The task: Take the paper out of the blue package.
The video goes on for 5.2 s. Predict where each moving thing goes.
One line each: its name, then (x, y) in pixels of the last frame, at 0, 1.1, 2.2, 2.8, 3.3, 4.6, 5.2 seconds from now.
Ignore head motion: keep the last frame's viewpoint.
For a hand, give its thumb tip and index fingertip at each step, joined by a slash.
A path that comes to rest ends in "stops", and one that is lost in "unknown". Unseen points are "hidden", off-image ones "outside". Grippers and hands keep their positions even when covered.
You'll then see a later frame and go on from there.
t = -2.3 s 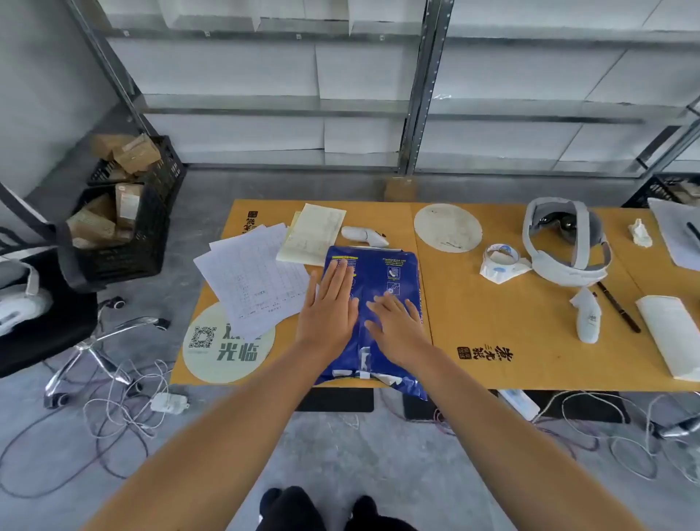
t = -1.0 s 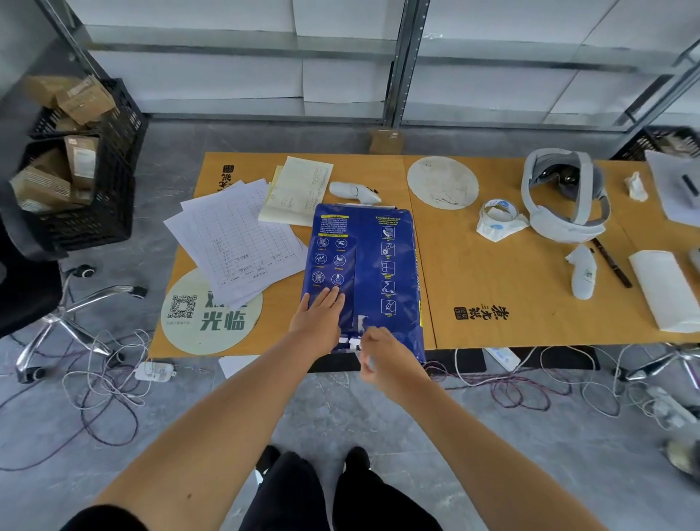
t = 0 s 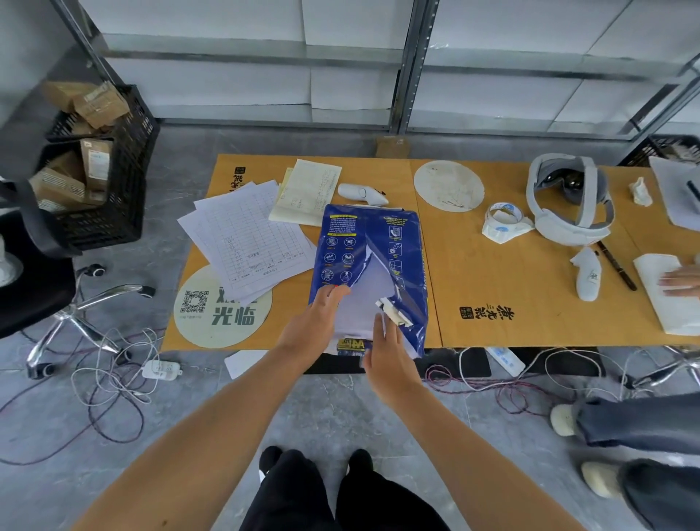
stack of white paper: (363, 301) (363, 301) (363, 301) (363, 301) (369, 299) (370, 307) (367, 326)
left hand: (332, 311)/(344, 286) (320, 311)/(327, 306) (312, 315)/(313, 321) (323, 311)/(304, 320) (321, 318)/(308, 323) (328, 339)/(318, 334) (323, 337)/(324, 340)
right hand: (366, 343)/(380, 307) (413, 308)/(413, 309) (423, 318)/(423, 322) (420, 314)/(421, 321) (421, 319)/(418, 334) (410, 342)/(424, 340) (408, 354)/(410, 358)

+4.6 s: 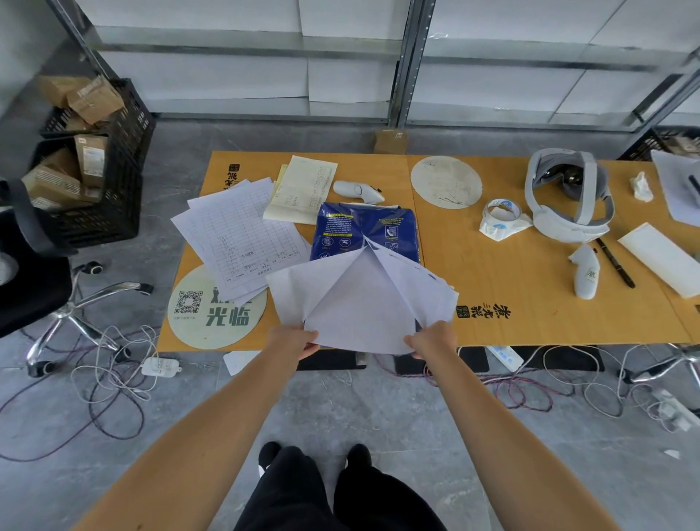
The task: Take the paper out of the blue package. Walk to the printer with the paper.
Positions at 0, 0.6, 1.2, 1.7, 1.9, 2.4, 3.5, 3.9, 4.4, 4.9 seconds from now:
stack of white paper: (364, 307) (361, 326) (359, 335) (347, 368) (335, 404) outside hidden hidden hidden hidden
left hand: (321, 340)/(312, 335) (317, 338)/(317, 341) (307, 327)/(318, 330) (295, 353)/(308, 355) (282, 381)/(290, 392) (303, 509)/(318, 511) unknown
right hand: (404, 342)/(418, 339) (403, 354)/(405, 358) (402, 327)/(402, 321) (395, 378)/(391, 379) (389, 426)/(387, 418) outside unknown

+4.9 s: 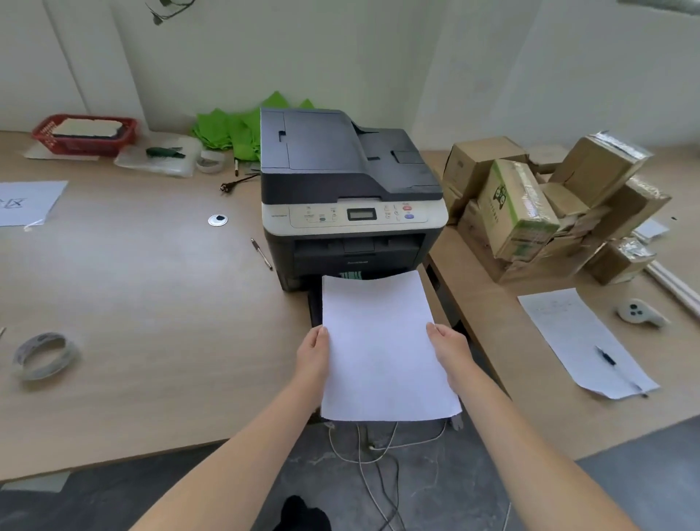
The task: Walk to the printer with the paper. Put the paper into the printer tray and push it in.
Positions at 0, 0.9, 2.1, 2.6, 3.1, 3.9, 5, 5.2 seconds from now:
stack of white paper: (382, 345) (376, 323) (372, 320) stops
left hand: (324, 330)/(340, 334) (333, 314)/(335, 314) (334, 339)/(330, 308) (398, 370)/(388, 336) (388, 371)/(373, 326) (376, 347)/(361, 319) (320, 344)/(315, 343) (326, 344)/(317, 345)
right hand: (428, 325)/(419, 343) (411, 304)/(411, 306) (403, 329)/(406, 291) (397, 313)/(406, 294) (405, 327)/(404, 296) (405, 330)/(403, 310) (417, 333)/(419, 334) (416, 333)/(419, 331)

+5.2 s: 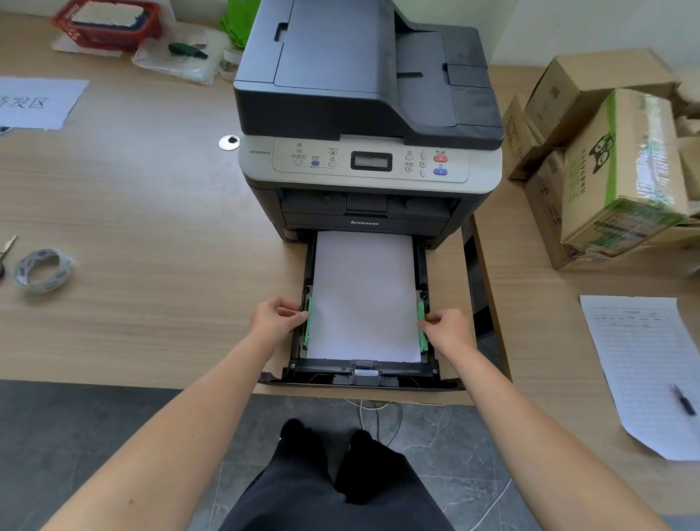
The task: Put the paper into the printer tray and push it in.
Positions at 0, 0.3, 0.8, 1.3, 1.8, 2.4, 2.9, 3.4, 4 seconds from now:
stack of white paper: (364, 294) (364, 294) (364, 294) (364, 294) (362, 286) (364, 251) hidden hidden hidden
black printer paper tray: (365, 317) (365, 317) (365, 317) (365, 318) (361, 308) (365, 265) (362, 243) (362, 235) (365, 237)
left hand: (308, 313)/(299, 311) (309, 313)/(299, 312) (301, 311)/(299, 312) (274, 333)/(274, 351) (264, 347)/(264, 345) (273, 281)/(286, 293) (292, 256)/(293, 244) (302, 250)/(305, 230) (314, 246)/(297, 222)
right hand: (421, 319)/(427, 315) (420, 320)/(426, 315) (425, 317)/(432, 314) (444, 357)/(449, 366) (448, 355)/(450, 353) (456, 296)/(446, 290) (433, 260)/(443, 249) (429, 249)/(441, 234) (413, 261)/(433, 237)

